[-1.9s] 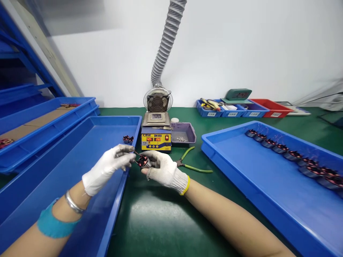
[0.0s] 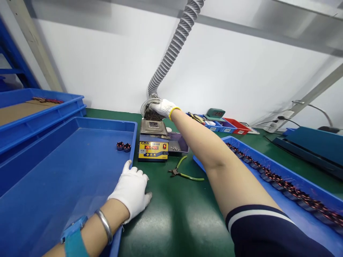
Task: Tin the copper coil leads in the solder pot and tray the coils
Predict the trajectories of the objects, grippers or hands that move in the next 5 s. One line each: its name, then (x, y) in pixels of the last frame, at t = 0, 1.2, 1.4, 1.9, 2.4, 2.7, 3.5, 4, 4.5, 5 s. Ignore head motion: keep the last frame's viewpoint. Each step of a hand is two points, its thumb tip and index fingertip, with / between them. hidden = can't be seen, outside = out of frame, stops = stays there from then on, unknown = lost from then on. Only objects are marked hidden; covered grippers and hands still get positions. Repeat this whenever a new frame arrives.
copper wound coil: (151, 104) (262, 167) hidden hidden hidden hidden hidden hidden hidden hidden
copper wound coil: (120, 146) (120, 146) (120, 146) (120, 146) (116, 167) (118, 159) (155, 176) (166, 183) (164, 179) (176, 116)
right hand: (150, 105)/(154, 106) (259, 168)/(264, 168) (252, 156)/(261, 158) (131, 249)/(121, 226) (140, 209)/(137, 191) (144, 201)/(142, 182) (154, 184)/(152, 165) (170, 196)/(154, 174) (162, 192)/(154, 168) (168, 117)/(168, 117)

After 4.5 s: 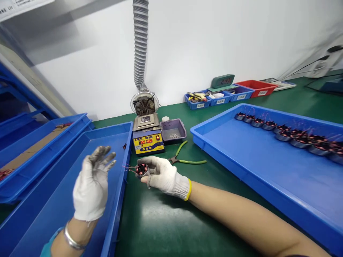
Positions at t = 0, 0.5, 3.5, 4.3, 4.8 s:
copper wound coil: (141, 170) (154, 106) hidden hidden hidden
copper wound coil: (125, 146) (125, 146) (125, 146) (125, 147) (139, 167)
left hand: (88, 157)/(102, 147) (156, 184)/(156, 174) unknown
right hand: (140, 182)/(137, 161) (146, 109)/(150, 108) (268, 125)/(287, 120) (135, 183)/(131, 167) (141, 161)/(132, 158)

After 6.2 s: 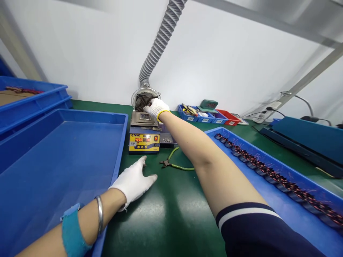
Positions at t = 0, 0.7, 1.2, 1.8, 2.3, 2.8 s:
copper wound coil: (148, 105) (152, 99) (171, 118) (206, 131) (198, 140) (197, 143)
left hand: (154, 174)/(145, 155) (154, 174)/(145, 156) (154, 175)/(145, 158) (150, 174)/(142, 160) (153, 180)/(146, 164) (153, 181)/(146, 164)
right hand: (145, 106)/(149, 104) (146, 100)/(150, 104) (172, 117)/(170, 112) (203, 137)/(207, 123) (205, 138)/(197, 130) (202, 139)/(193, 135)

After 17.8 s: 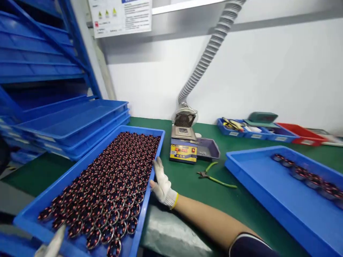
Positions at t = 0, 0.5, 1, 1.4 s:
blue tray full of coils: (107, 186) (144, 157) (140, 162) (137, 166)
right hand: (152, 181)/(156, 158) (151, 175)/(160, 155) outside outside

